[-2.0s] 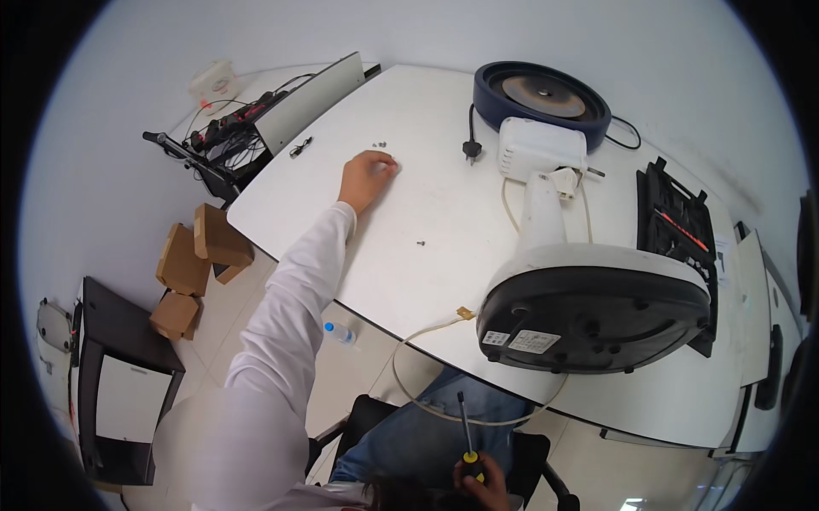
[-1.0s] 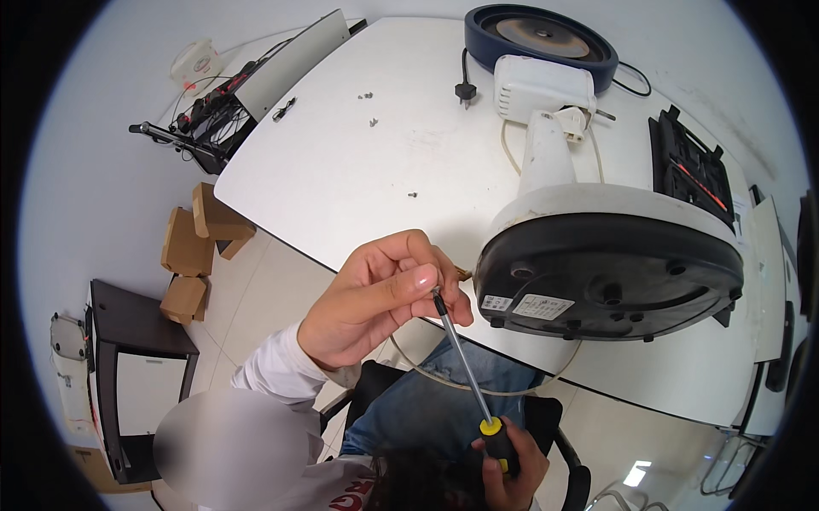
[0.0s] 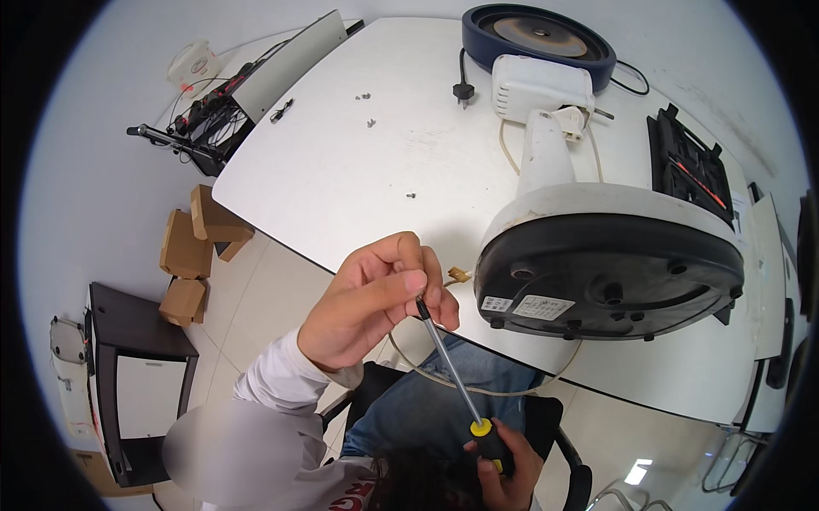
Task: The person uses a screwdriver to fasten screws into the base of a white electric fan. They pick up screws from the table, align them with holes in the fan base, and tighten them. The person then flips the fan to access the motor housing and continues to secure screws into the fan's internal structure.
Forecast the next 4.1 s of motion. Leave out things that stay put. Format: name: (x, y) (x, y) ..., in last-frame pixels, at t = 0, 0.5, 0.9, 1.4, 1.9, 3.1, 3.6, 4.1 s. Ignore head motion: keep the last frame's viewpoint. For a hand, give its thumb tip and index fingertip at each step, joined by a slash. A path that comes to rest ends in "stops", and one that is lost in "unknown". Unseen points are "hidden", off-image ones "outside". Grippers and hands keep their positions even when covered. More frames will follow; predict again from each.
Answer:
white electric fan with black base: (592, 231) (592, 231) (592, 231) (592, 231) (592, 231) (621, 215) (660, 136) (661, 139)
black and yellow screwdriver: (480, 427) (475, 427) (476, 426) (477, 426) (480, 424) (610, 481) (682, 482) (693, 487)
small silver screw: (418, 295) hidden hidden hidden hidden (604, 300) (651, 306) (633, 279)
left hand: (417, 271)/(407, 287) (413, 275)/(395, 287) (411, 277)/(389, 288) (415, 279)/(394, 290) (417, 289)/(405, 302) (527, 260)/(517, 223) (605, 230)/(540, 128) (589, 218)/(539, 130)
right hand: (483, 459)/(494, 422) (479, 461)/(491, 422) (481, 458)/(493, 421) (482, 458)/(493, 423) (487, 455)/(496, 424) (573, 506)/(625, 485) unknown

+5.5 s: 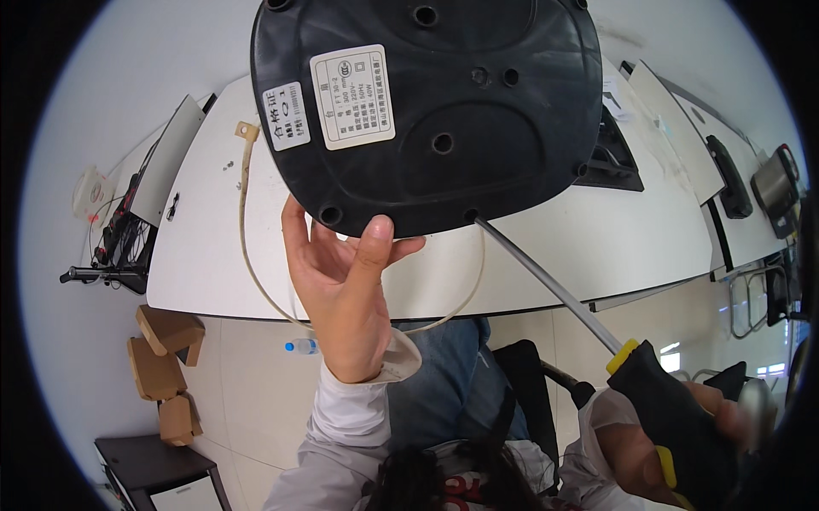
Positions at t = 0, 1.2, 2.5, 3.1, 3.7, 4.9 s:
white electric fan with black base: (429, 102) (442, 109) (450, 120) (432, 125) (441, 135) (429, 194)
black and yellow screwdriver: (623, 356) (608, 361) (604, 370) (603, 354) (569, 376) (481, 391)
left hand: (377, 216)/(315, 169) (399, 223)/(332, 181) (403, 224)/(343, 181) (389, 228)/(332, 188) (406, 241)/(345, 200) (378, 320)/(348, 286)

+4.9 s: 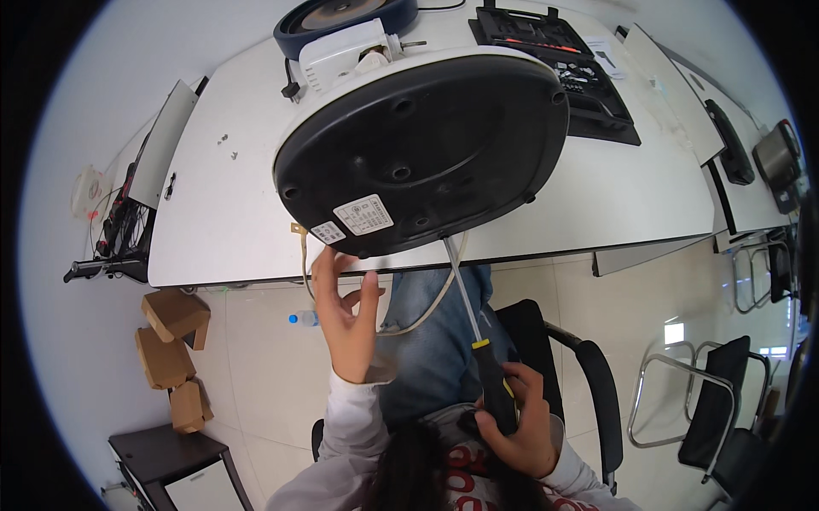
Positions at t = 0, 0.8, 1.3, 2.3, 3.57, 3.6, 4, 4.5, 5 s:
black and yellow screwdriver: (481, 345) (474, 347) (464, 349) (477, 347) (471, 342) (470, 342) (468, 341) (471, 334) (471, 334)
left hand: (372, 271)/(341, 240) (476, 356)/(486, 341) (450, 352)/(499, 342) (454, 351)/(499, 348) (462, 363)/(489, 356) (461, 363)/(488, 356) (458, 364)/(487, 349) (459, 366)/(497, 352) (463, 363)/(489, 349)
right hand: (478, 417)/(509, 368) (472, 427)/(482, 381) (492, 422)/(460, 401) (518, 389)/(465, 401) (505, 404)/(478, 379) (500, 408)/(486, 374) (476, 425)/(479, 386) (519, 380)/(459, 386) (477, 424)/(485, 388)

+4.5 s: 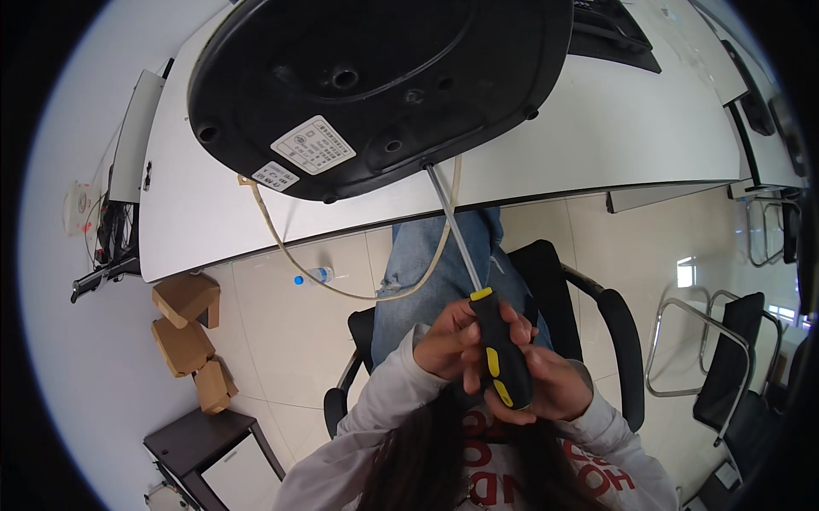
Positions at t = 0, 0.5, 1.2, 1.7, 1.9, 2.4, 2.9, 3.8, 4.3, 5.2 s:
black and yellow screwdriver: (481, 294) (482, 293) (484, 294) (483, 294) (486, 293) (483, 305) (547, 345) (544, 307) (461, 314) (446, 323)
small silver screw: (200, 128) (200, 128) (200, 128) (200, 128) (200, 128) (200, 128) (200, 128) (211, 170) (233, 230) (248, 237)
left hand: (468, 335)/(513, 313) (473, 333)/(503, 310) (467, 328)/(509, 317) (466, 334)/(509, 318) (471, 326)/(512, 307) (419, 273)/(443, 204) (225, 265)/(223, 249) (185, 149)/(188, 146) (235, 242)/(247, 228) (238, 240)/(262, 236)
right hand: (540, 350)/(471, 354) (493, 401)/(500, 353) (544, 357)/(471, 361) (537, 374)/(484, 361) (544, 361)/(484, 359) (509, 385)/(471, 365) (526, 419)/(504, 392) (510, 367)/(499, 350) (466, 365)/(458, 302) (458, 364)/(448, 306)

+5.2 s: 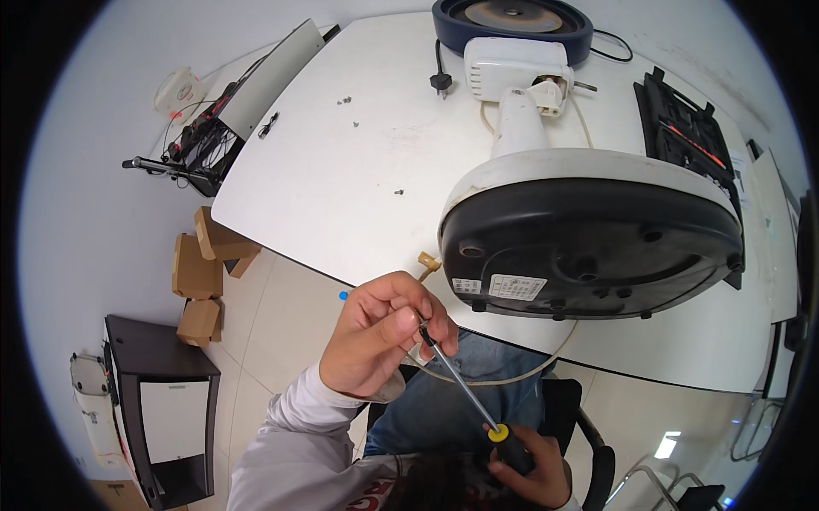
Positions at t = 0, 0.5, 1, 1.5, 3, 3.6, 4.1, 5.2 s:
white electric fan with black base: (577, 206) (577, 206) (577, 206) (577, 206) (577, 206) (568, 204) (553, 184) (547, 88)
black and yellow screwdriver: (498, 432) (494, 432) (491, 433) (505, 436) (534, 449) (644, 427) (661, 401) (721, 458)
small silver screw: (420, 321) (415, 324) (415, 325) (417, 320) (413, 316) (718, 295) (748, 244) (737, 254)
left hand: (405, 314)/(419, 315) (392, 311)/(414, 319) (406, 329)/(410, 323) (406, 320)/(411, 329) (405, 345)/(442, 337) (524, 343)/(567, 318) (521, 342)/(557, 315) (579, 251)/(548, 185)
right hand: (487, 464)/(509, 422) (483, 469)/(502, 423) (484, 462)/(502, 422) (507, 464)/(528, 431) (532, 476)/(560, 453) (622, 456)/(637, 427) (636, 435)/(654, 398) unknown

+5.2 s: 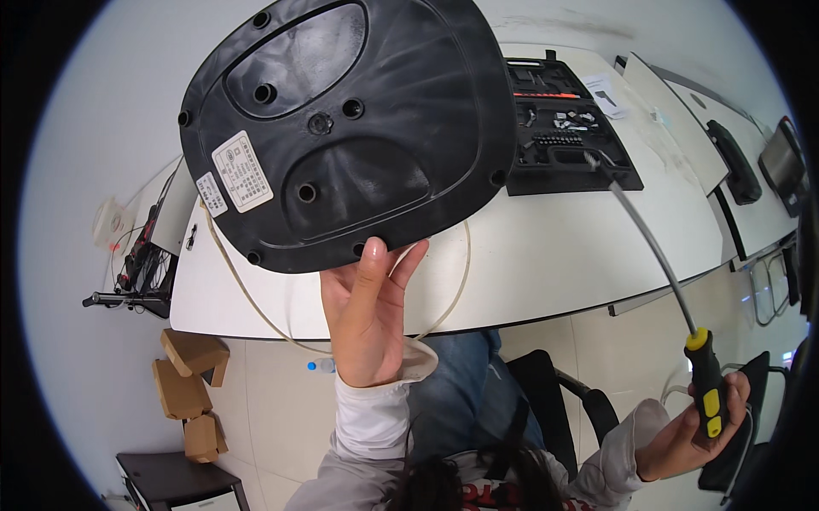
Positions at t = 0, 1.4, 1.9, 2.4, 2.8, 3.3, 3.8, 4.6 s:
white electric fan with black base: (346, 134) (359, 134) (359, 140) (359, 142) (359, 147) (365, 147) (371, 154) (414, 180)
black and yellow screwdriver: (697, 340) (649, 364) (645, 363) (638, 354) (620, 345) (638, 330) (617, 344) (621, 316)
small silver screw: (592, 161) (513, 192) (514, 201) (514, 201) hidden hidden hidden hidden
left hand: (373, 240)/(355, 206) (403, 252)/(379, 216) (404, 257)/(383, 223) (405, 258)/(384, 227) (404, 261)/(380, 229) (413, 265)/(389, 233) (422, 273)/(396, 239) (439, 287)/(436, 251)

